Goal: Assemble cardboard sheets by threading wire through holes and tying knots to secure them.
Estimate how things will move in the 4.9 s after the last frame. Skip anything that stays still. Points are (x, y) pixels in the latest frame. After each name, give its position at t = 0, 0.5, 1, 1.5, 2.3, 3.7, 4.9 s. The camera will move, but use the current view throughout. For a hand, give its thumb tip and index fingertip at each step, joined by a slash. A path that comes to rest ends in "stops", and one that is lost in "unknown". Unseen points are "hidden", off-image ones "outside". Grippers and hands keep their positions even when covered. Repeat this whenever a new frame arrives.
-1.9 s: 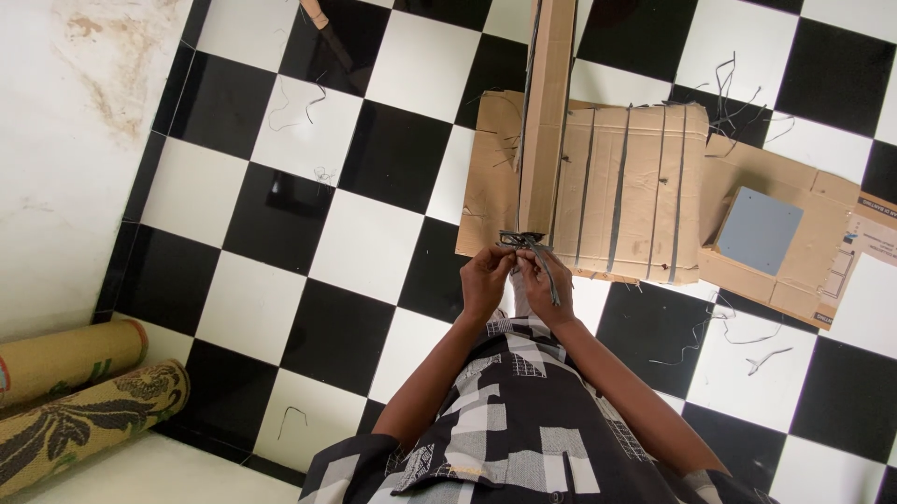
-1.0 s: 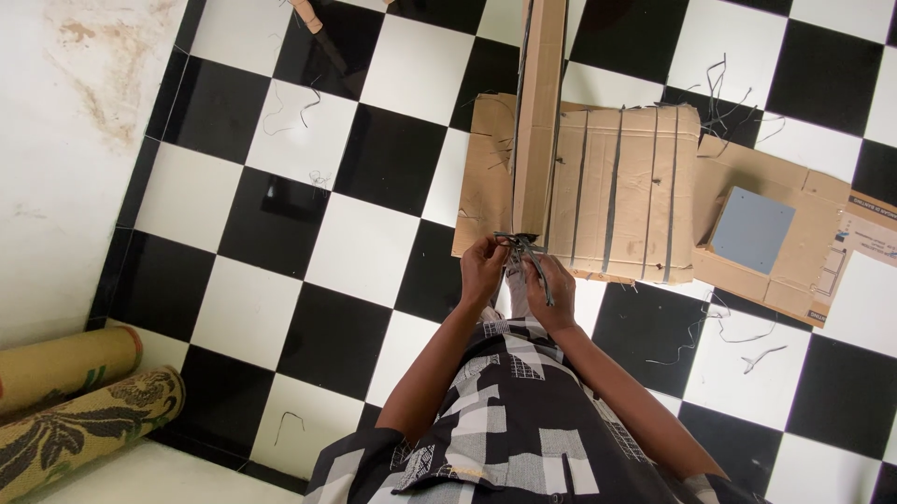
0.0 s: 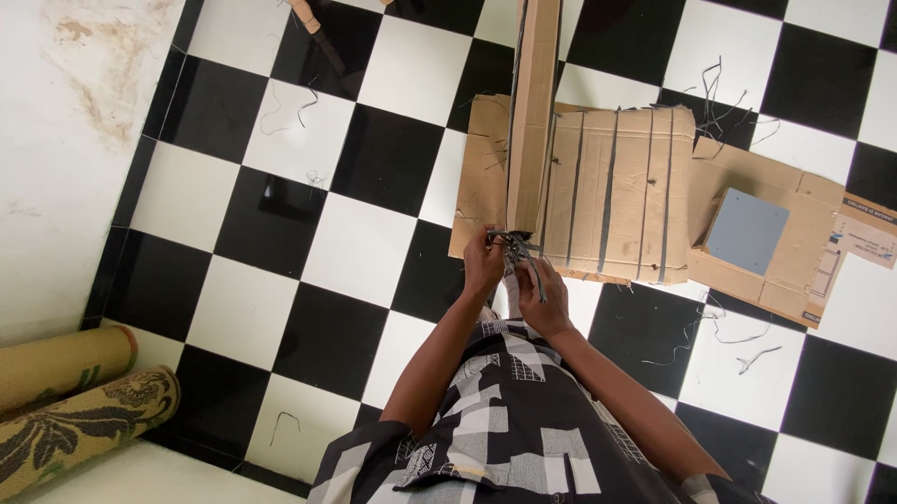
gray plastic raffia string: (517, 248) (520, 246) (520, 248) (523, 249) (516, 264) (405, 224) hidden
left hand: (502, 235)/(503, 231) (505, 237)/(505, 231) (514, 262)/(509, 251) (511, 252)/(508, 251) (497, 301)/(493, 297) (550, 348)/(543, 348) (537, 313)/(537, 314)
right hand: (518, 269)/(516, 267) (516, 277)/(514, 271) (518, 272)/(519, 275) (516, 279)/(518, 280) (539, 313)/(538, 317) (594, 368)/(591, 371) (600, 299)/(605, 297)

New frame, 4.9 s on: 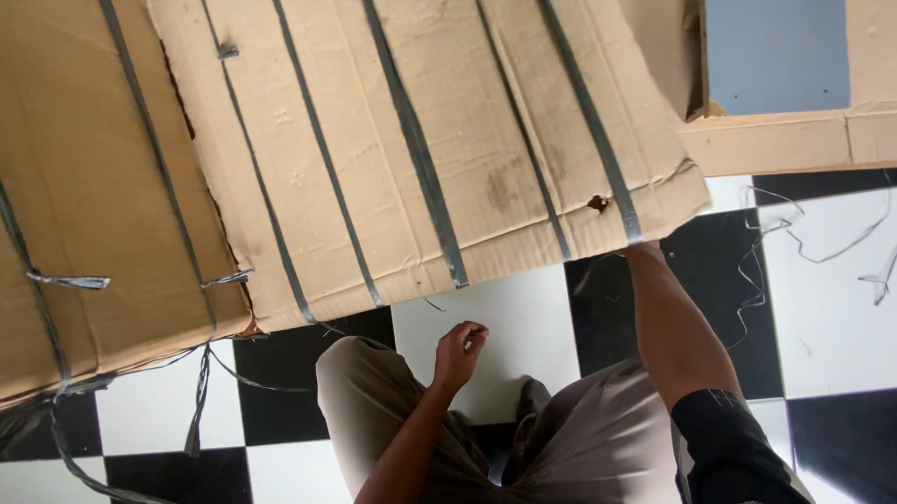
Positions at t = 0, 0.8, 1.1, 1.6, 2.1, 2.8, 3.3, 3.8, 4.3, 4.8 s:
gray plastic raffia string: hidden (485, 323) (458, 315) (467, 295) (461, 361) (441, 357) (441, 344) (448, 343) (444, 334) (446, 322)
left hand: (484, 334)/(487, 334) (477, 296)/(488, 296) (449, 316)/(464, 320) (438, 340)/(430, 335) (434, 344)/(450, 338) (441, 374)/(418, 359) (433, 371)/(423, 362) (447, 369)/(438, 365) (439, 357)/(430, 348) (429, 351)/(424, 329)
right hand: (598, 241)/(605, 233) (487, 356)/(483, 336) (485, 351)/(482, 342) (497, 292)/(490, 286) (468, 364)/(465, 362) (447, 365)/(441, 364) (446, 340)/(453, 331) (452, 336)/(456, 326) (452, 335)/(444, 341) (454, 339)/(448, 329)

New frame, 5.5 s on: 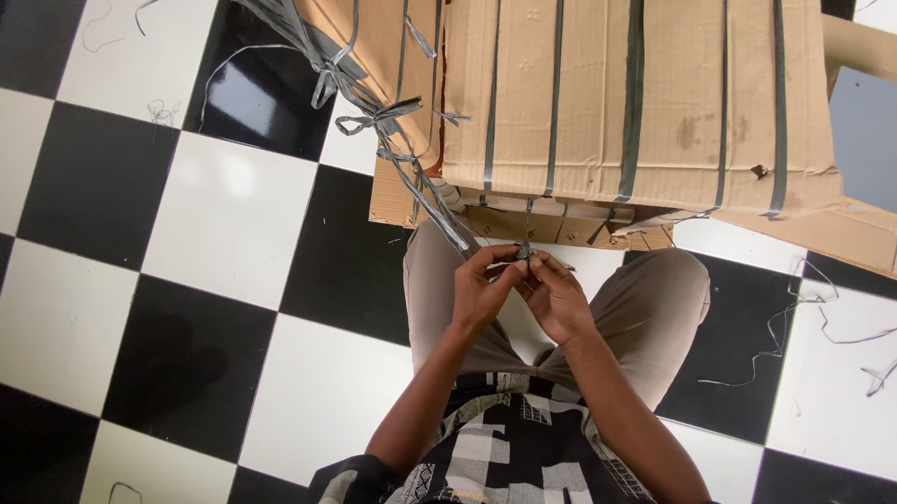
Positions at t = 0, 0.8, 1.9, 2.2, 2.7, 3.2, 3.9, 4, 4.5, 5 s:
gray plastic raffia string: (523, 255) (516, 260) (539, 275) (533, 269) (523, 247) (537, 246) (536, 253) (537, 254) (525, 261) (524, 262)
left hand: (525, 263)/(519, 251) (507, 245)/(509, 247) (533, 283)/(524, 294) (525, 286)/(523, 298) (465, 220)/(473, 229) (545, 283)/(536, 262) (537, 299)/(529, 283) (537, 287)/(521, 266) (521, 257)/(523, 258) (521, 262)/(519, 260)
right hand: (535, 258)/(530, 256) (523, 269)/(521, 280) (549, 236)/(547, 244) (547, 225)/(544, 232) (554, 270)/(550, 275) (537, 250)/(537, 255) (534, 252)/(535, 252) (535, 251)/(534, 255) (530, 266)/(526, 268) (532, 262)/(529, 266)

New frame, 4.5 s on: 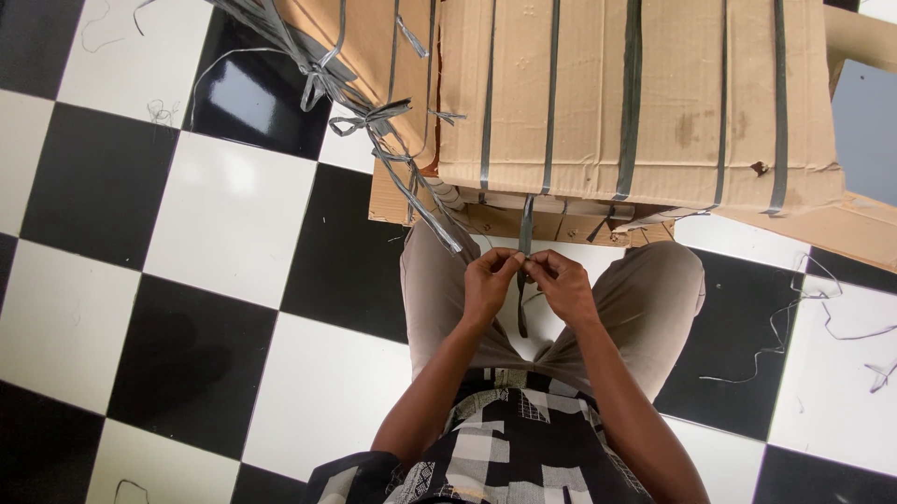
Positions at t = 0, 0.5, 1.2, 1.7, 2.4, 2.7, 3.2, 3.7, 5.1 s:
gray plastic raffia string: (523, 259) (523, 260) (521, 262) (524, 261) (503, 241) (499, 244) (499, 248) (508, 238) (500, 267)
left hand: (519, 255)/(521, 256) (519, 260)/(517, 258) (516, 264)/(514, 267) (519, 260)/(519, 265) (430, 238)/(429, 244) (409, 237)/(413, 243) (391, 237)/(386, 242) (375, 232)/(366, 241) (486, 241)/(502, 242)
right hand: (528, 264)/(525, 266) (530, 260)/(527, 264) (526, 266)/(528, 266) (532, 260)/(531, 262) (568, 249)/(566, 250) (564, 251)/(567, 255) (593, 247)/(598, 256) (648, 232)/(652, 239) (514, 285)/(509, 306)

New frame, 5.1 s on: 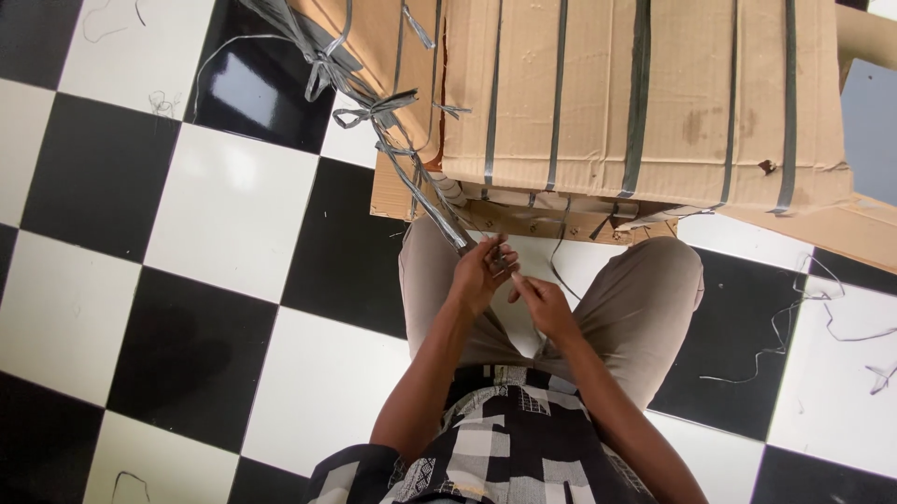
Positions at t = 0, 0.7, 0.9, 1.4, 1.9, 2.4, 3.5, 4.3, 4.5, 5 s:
gray plastic raffia string: (502, 262) (490, 291) (491, 289) (490, 270) (482, 274) (496, 257) (545, 177) (547, 175) (541, 178) (549, 135)
left hand: (488, 236)/(505, 237) (468, 228)/(479, 239) (466, 227)/(478, 236) (471, 226)/(480, 236) (470, 232)/(480, 242) (472, 235)/(471, 237) (485, 245)/(493, 248) (471, 235)/(479, 240) (464, 227)/(474, 235) (386, 126)/(398, 142)
right hand: (516, 280)/(511, 302) (499, 313)/(514, 340) (503, 309)/(512, 339) (487, 281)/(493, 274) (484, 287)/(495, 300) (511, 263)/(517, 279) (618, 121)/(606, 149) (611, 123)/(596, 145) (605, 127)/(589, 149) (631, 36)/(608, 47)

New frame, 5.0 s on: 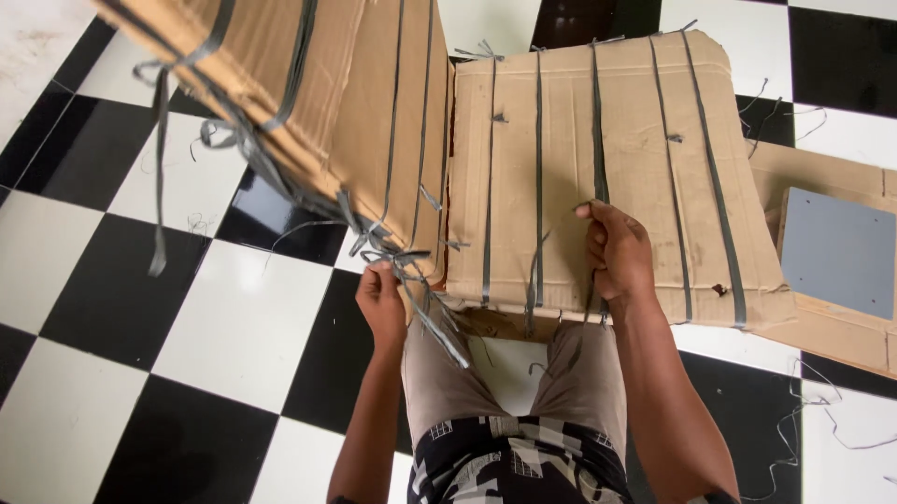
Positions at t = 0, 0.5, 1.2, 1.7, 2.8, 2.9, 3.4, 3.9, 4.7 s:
gray plastic raffia string: (534, 277) (505, 243) (488, 231) (488, 255) (469, 189) (465, 194) (460, 211) (452, 254) (429, 329)
left hand: (389, 258)/(399, 272) (358, 170)/(364, 174) (357, 216)/(364, 220) (367, 253)/(374, 255) (363, 282)/(378, 290) (364, 288)/(379, 294) (426, 310)/(425, 310) (435, 302)/(430, 304) (431, 307)/(436, 312)
right hand: (599, 206)/(580, 214) (524, 99)/(513, 99) (441, 69)/(426, 63) (460, 108)/(454, 95) (495, 267)/(475, 263) (485, 278)/(468, 276) (479, 290)/(462, 289) (463, 309)/(447, 315) (422, 362)/(412, 368)

